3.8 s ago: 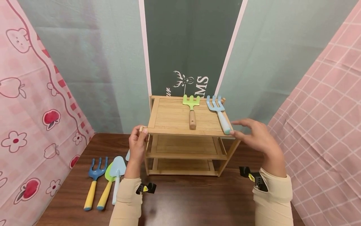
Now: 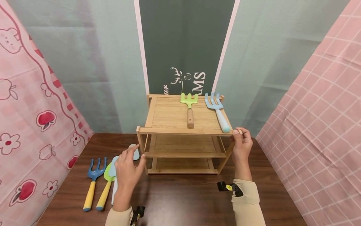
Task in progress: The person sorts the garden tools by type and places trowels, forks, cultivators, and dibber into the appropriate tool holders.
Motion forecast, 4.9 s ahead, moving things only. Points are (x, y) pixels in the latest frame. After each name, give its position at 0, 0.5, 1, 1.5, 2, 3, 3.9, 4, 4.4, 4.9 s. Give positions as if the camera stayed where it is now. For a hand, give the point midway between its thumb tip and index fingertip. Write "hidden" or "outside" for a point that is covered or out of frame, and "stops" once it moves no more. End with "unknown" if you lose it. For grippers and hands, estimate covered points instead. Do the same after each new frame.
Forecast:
light blue trowel: (113, 171) (113, 171) (113, 171) (113, 171) (113, 171) (117, 176) (118, 179) (117, 180) (117, 181) (113, 180)
left hand: (143, 152) (139, 161) (135, 172) (130, 180) (126, 185) (119, 193) (114, 195) (114, 194) stops

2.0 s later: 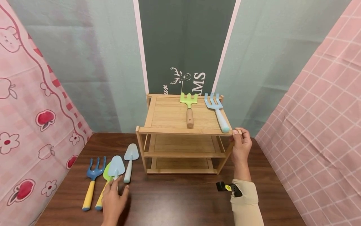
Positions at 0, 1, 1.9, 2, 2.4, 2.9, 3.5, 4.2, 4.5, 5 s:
light blue trowel: (116, 172) (116, 176) (117, 179) (116, 179) (116, 181) (113, 179) (122, 182) hidden hidden hidden
left hand: (125, 184) (119, 192) (114, 194) (113, 194) (112, 191) (111, 192) (116, 192) (121, 198) (122, 201) (136, 202)

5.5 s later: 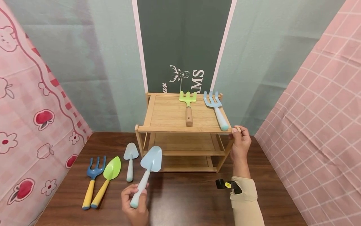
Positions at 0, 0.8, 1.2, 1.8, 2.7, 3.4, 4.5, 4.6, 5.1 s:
light blue trowel: (148, 171) (165, 162) (171, 158) (182, 154) (192, 148) (198, 144) (203, 140) (203, 140) (207, 140)
left hand: (143, 193) (159, 182) (166, 177) (177, 170) (190, 160) (199, 153) (209, 144) (210, 143) (215, 144)

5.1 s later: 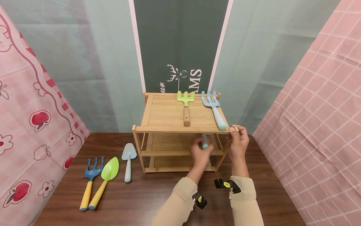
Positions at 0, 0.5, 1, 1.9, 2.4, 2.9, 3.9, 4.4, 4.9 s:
left hand: (213, 143) (217, 145) (219, 150) (215, 157) (209, 171) (199, 177) (171, 179) (156, 183) (147, 184)

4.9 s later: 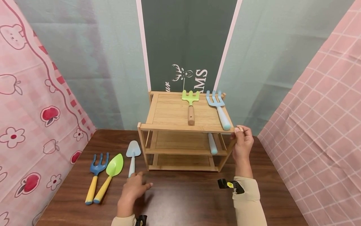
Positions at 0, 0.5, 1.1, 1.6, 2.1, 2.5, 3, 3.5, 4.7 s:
light blue trowel: (133, 157) (133, 157) (133, 157) (133, 157) (133, 157) (132, 159) (130, 163) (127, 162) (128, 169)
left hand: (150, 181) (143, 171) (136, 167) (134, 169) (133, 172) (131, 173) (127, 173) (125, 175) (126, 190)

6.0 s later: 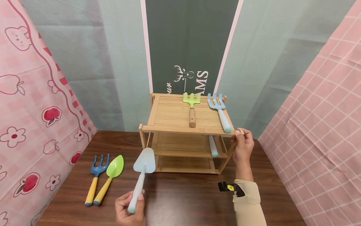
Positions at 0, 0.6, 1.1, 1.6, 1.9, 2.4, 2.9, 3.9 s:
light blue trowel: (142, 175) (151, 167) (159, 161) (167, 155) (169, 153) (179, 149) (179, 145) (185, 141)
left hand: (140, 198) (149, 190) (157, 182) (164, 175) (167, 172) (175, 165) (178, 158) (191, 145)

